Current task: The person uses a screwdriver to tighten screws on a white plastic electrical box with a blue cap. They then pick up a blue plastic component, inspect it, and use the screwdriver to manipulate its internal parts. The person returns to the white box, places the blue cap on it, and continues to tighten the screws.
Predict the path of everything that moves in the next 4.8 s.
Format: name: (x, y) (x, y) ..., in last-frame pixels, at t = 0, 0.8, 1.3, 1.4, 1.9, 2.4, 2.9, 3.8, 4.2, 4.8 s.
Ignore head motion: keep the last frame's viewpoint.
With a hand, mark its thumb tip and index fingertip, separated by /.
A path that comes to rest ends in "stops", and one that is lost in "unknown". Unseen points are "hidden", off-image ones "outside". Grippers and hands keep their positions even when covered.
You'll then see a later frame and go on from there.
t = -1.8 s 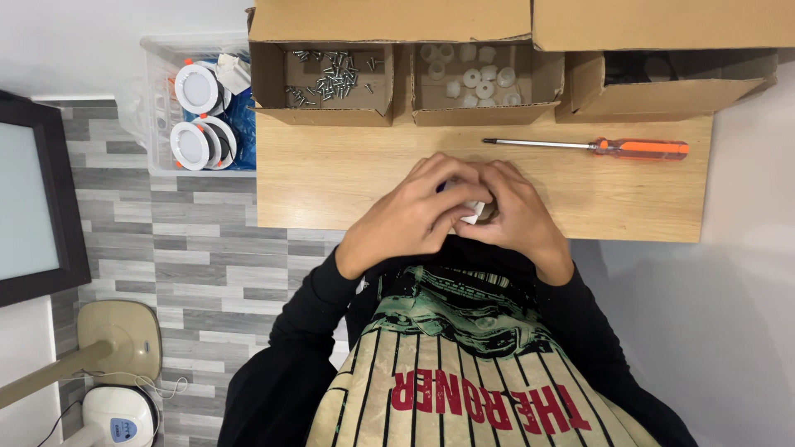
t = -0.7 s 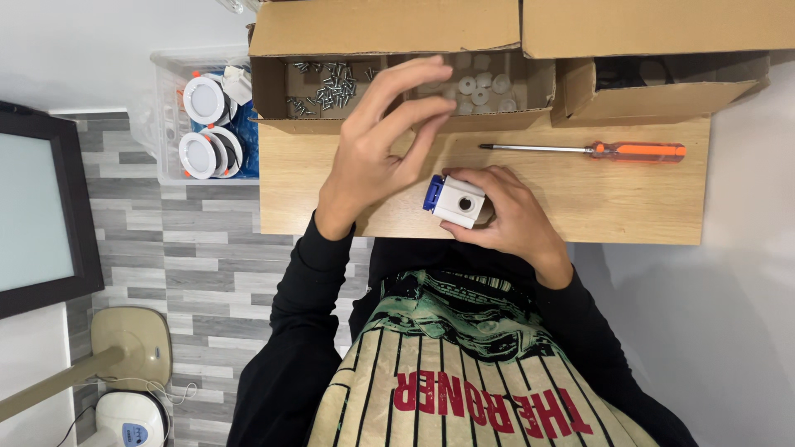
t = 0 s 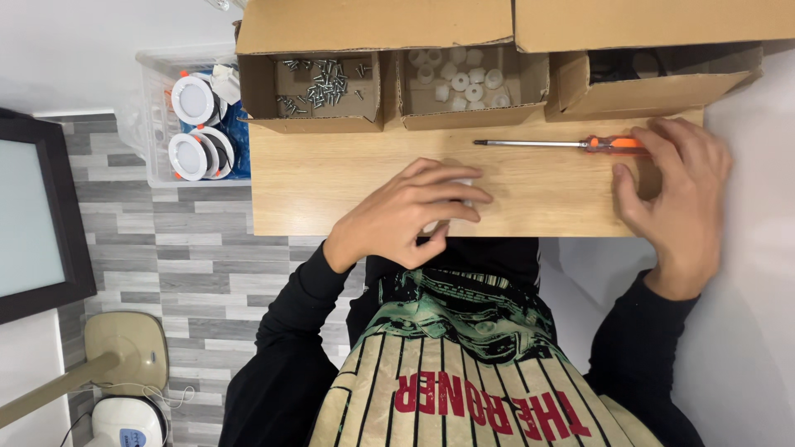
white electrical box with blue cap: (452, 199) (420, 185) (425, 184) stops
orange-handled screwdriver: (589, 145) (594, 192) (564, 220) (562, 220) stops
left hand: (445, 231)/(477, 223) (427, 210)/(426, 164) (439, 204)/(431, 172) stops
right hand: (622, 164)/(634, 137) (651, 213)/(659, 201) (628, 234)/(627, 220) (625, 233)/(624, 219) (607, 233)/(609, 220) (605, 230)/(596, 213) (591, 241)/(604, 226) (606, 220)/(595, 210) (591, 240)/(607, 225) (591, 237)/(603, 224)

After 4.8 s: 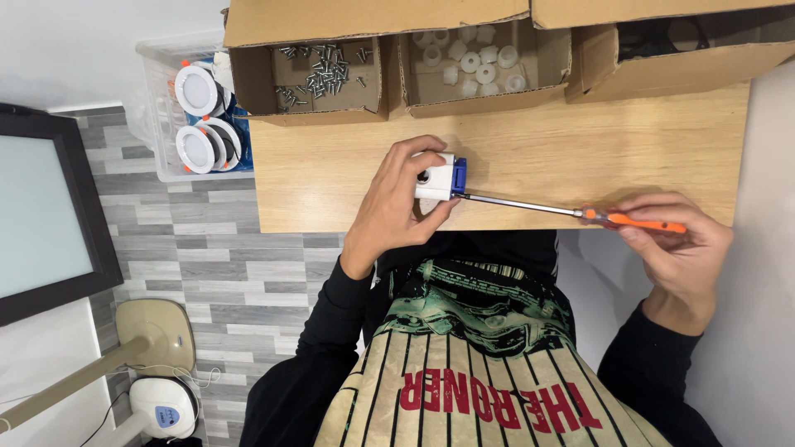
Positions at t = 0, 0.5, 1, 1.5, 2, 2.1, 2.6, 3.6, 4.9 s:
orange-handled screwdriver: (580, 214) (578, 214) (579, 215) (583, 212) (585, 211) (584, 210) (586, 216) (593, 211) (618, 191)
left hand: (457, 198)/(444, 161) (457, 197)/(443, 160) (452, 194)/(448, 149) (452, 195)/(448, 149) (453, 196)/(448, 150) (454, 196)/(448, 150) (456, 196)/(447, 150) (465, 196)/(451, 158) (473, 204)/(452, 160)
right hand: (619, 230)/(632, 215) (627, 216)/(628, 204) (639, 207)/(625, 199) (624, 230)/(645, 213) (627, 225)/(640, 210) (626, 227)/(645, 213) (624, 231)/(638, 216) (638, 233)/(656, 222) (693, 204)/(693, 195)

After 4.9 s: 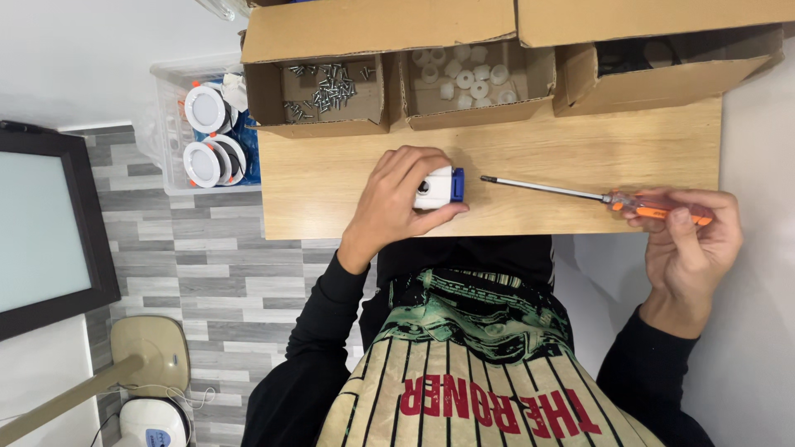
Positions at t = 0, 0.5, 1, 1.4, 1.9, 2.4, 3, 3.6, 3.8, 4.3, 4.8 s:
orange-handled screwdriver: (605, 197) (594, 213) (583, 211) (577, 223) (578, 219) (576, 222) (578, 223) (577, 222) (578, 222) (579, 223) (580, 216)
left hand: (468, 208)/(448, 166) (471, 213)/(452, 189) (473, 217)/(460, 185) stops
right hand: (675, 208)/(676, 200) (663, 218)/(666, 210) (650, 217)/(653, 209) (638, 215)/(636, 213) (617, 232)/(637, 220) (621, 223)/(624, 211) (635, 214)/(623, 211) (634, 215)/(617, 211) (622, 225)/(621, 213) (636, 217)/(621, 213) (623, 241)/(628, 210)

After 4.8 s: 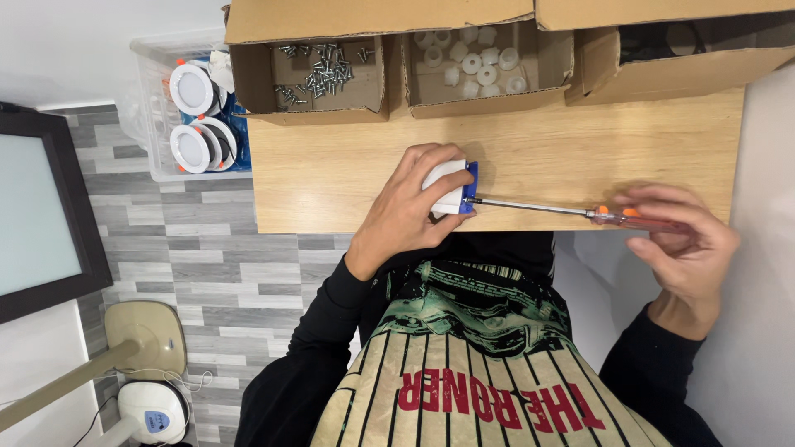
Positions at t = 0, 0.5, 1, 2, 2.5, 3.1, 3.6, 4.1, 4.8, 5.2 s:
orange-handled screwdriver: (589, 212) (588, 218) (587, 221) (590, 218) (597, 215) (608, 213) (624, 204) (620, 199) (609, 218) (602, 221)
small metal screw: hidden (467, 200) (469, 200) (467, 200) (471, 198) (405, 145) hidden hidden hidden hidden
left hand: (474, 208)/(470, 179) (475, 207)/(469, 178) (478, 214)/(469, 178) (462, 198)/(469, 178) (472, 199)/(470, 179) (403, 152)/(398, 147) (408, 165)/(395, 157) (477, 207)/(463, 161) (477, 210)/(465, 191) (474, 208)/(472, 188)
right hand: (632, 239)/(639, 206) (624, 233)/(639, 221) (631, 223)/(633, 213) (636, 233)/(647, 224) (636, 235)/(651, 239) (650, 234)/(669, 240) (686, 233)/(689, 218) (684, 218)/(695, 206) (683, 233)/(684, 219) (675, 237)/(675, 223)

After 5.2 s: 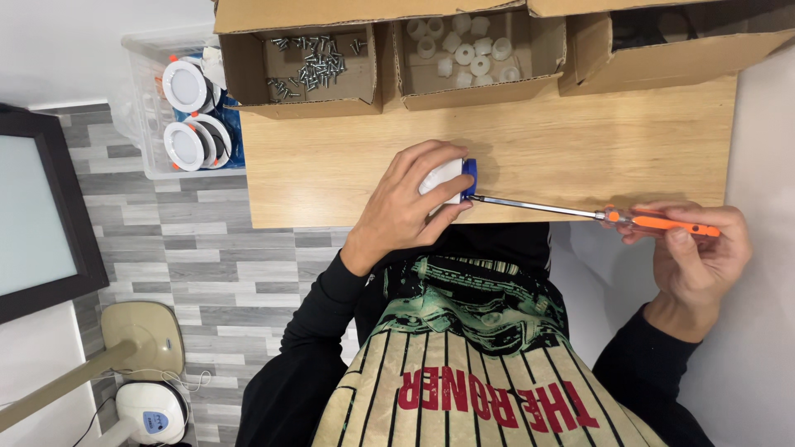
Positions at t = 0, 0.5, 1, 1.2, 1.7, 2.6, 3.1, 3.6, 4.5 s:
orange-handled screwdriver: (601, 215) (598, 214) (591, 215) stops
left hand: (471, 201)/(469, 181) (470, 201)/(481, 180) stops
right hand: (676, 230)/(676, 216) (675, 224)/(670, 213) (639, 234)/(652, 222) (629, 237)/(647, 220) (639, 229)/(645, 216) (626, 236)/(649, 220) (628, 229)/(637, 213) (639, 214)/(627, 208) (633, 229)/(640, 220)

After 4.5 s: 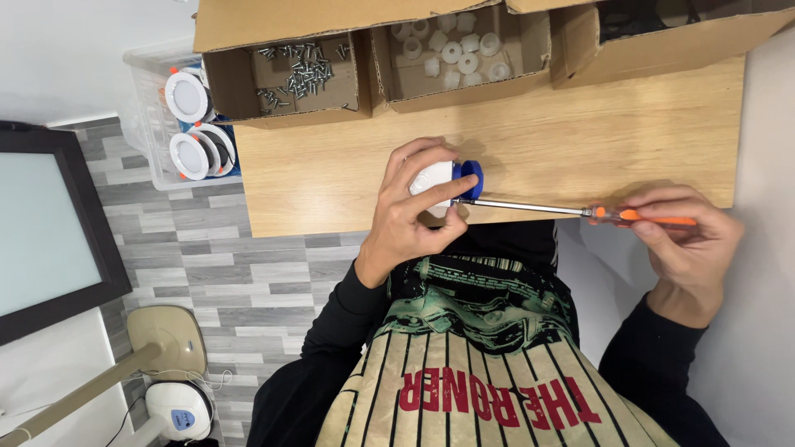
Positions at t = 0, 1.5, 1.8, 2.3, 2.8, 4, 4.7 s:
white electrical box with blue cap: (442, 185) (435, 184) (435, 184) (438, 183) (438, 168) (438, 174) (438, 175)
orange-handled screwdriver: (586, 212) (606, 205) (606, 204) (616, 200) (600, 198) (583, 199) (579, 203)
left hand: (454, 199)/(475, 180) (327, 103)/(312, 120) (415, 187)/(400, 162) (468, 212)/(448, 167) (461, 191)/(448, 176) (454, 189)/(465, 172) (453, 188)/(466, 173)
right hand: (635, 220)/(641, 211) (658, 229)/(674, 223) (650, 231)/(673, 219) (691, 212)/(699, 198) (669, 210)/(679, 197) (636, 206)/(635, 191) (640, 194)/(624, 192)

